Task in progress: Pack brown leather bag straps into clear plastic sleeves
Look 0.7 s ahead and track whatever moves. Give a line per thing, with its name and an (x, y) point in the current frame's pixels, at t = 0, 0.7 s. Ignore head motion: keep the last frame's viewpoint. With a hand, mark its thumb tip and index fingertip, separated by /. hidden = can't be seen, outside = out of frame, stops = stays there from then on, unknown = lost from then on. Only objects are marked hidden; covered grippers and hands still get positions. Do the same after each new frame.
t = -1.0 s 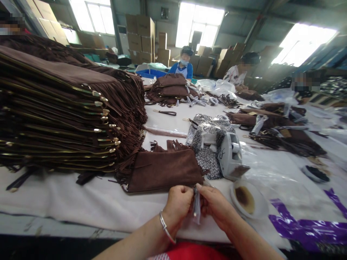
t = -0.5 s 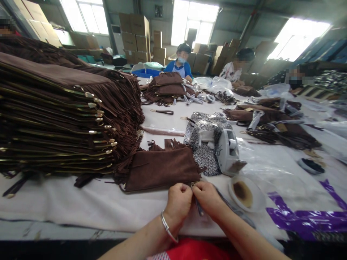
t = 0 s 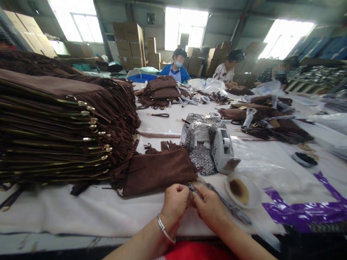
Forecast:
left hand: (189, 191)/(190, 194) (196, 183)/(193, 192)

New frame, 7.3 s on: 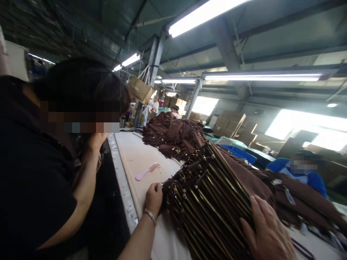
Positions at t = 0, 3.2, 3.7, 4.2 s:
bunch of brown fringed bags: (241, 184) (264, 188) (253, 205) hidden
right hand: (244, 219)/(249, 197) (272, 188)/(249, 163) (278, 219)/(258, 193) unknown

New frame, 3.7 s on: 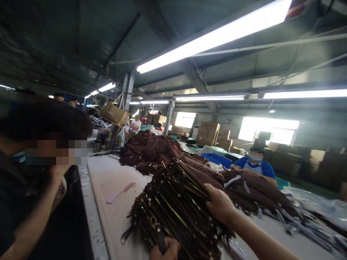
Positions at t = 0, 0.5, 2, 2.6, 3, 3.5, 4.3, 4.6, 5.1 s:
bunch of brown fringed bags: (203, 199) hidden outside stops

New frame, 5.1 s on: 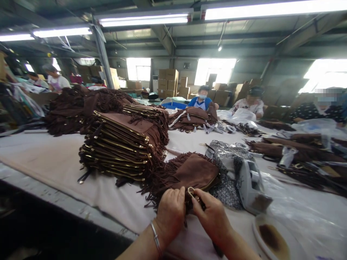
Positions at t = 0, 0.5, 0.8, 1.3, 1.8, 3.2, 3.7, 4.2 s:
brown strap with gold clasp: (201, 203) (198, 207) (197, 206) (206, 224) (209, 214) (208, 193) (218, 204) (218, 204)
left hand: (182, 199)/(186, 189) (184, 202)/(186, 204) (188, 204)/(189, 207) (192, 204)/(190, 208) (188, 219)/(195, 199) (166, 180)/(174, 175) (173, 210)/(174, 205) (178, 207)/(183, 202)
right hand: (195, 199)/(191, 193) (196, 203)/(191, 196) (196, 207)/(192, 204) (203, 224)/(198, 218) (210, 208)/(208, 214) (209, 197)/(201, 183) (188, 208)/(185, 204) (187, 218)/(183, 221)

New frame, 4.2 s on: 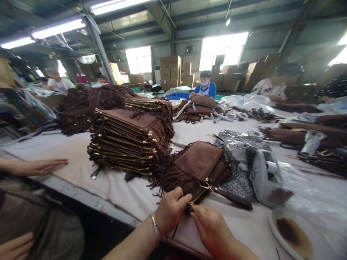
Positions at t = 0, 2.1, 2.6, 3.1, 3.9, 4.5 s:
brown strap with gold clasp: hidden (131, 190) (197, 215) (197, 226) (189, 217) (185, 208)
brown fringed bag: (187, 188) (180, 190) (180, 190) (180, 190) (180, 190) (177, 188)
left hand: (186, 201)/(191, 196) (131, 198)/(132, 198) (209, 255)/outside (185, 205)/(183, 211) (176, 209)/(179, 208) (175, 208)/(178, 210)

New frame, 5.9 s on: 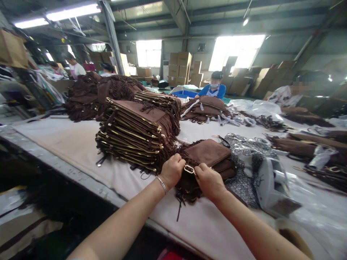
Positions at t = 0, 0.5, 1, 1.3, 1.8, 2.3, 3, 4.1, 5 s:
brown strap with gold clasp: (200, 174) (199, 186) (200, 193) (200, 198) (202, 200) (217, 201) stops
brown fringed bag: (191, 170) (190, 174) (191, 180) stops
brown strap with gold clasp: hidden hidden hidden hidden (147, 174) (202, 229) (206, 221) (198, 220) (191, 207)
left hand: (184, 164)/(183, 167) (177, 190)/(181, 188) (182, 198)/(182, 203) (183, 206)/(178, 207) (148, 177)/(148, 178) outside (194, 207)/(191, 218) (188, 205)/(185, 217) (185, 205)/(186, 208)
right hand: (196, 173)/(197, 175) (199, 188)/(193, 173) (198, 203)/(194, 199) (197, 207)/(194, 205) (198, 208)/(193, 203) (190, 203)/(187, 209) (197, 221)/(192, 220) (194, 219)/(189, 208) (194, 207)/(187, 198)

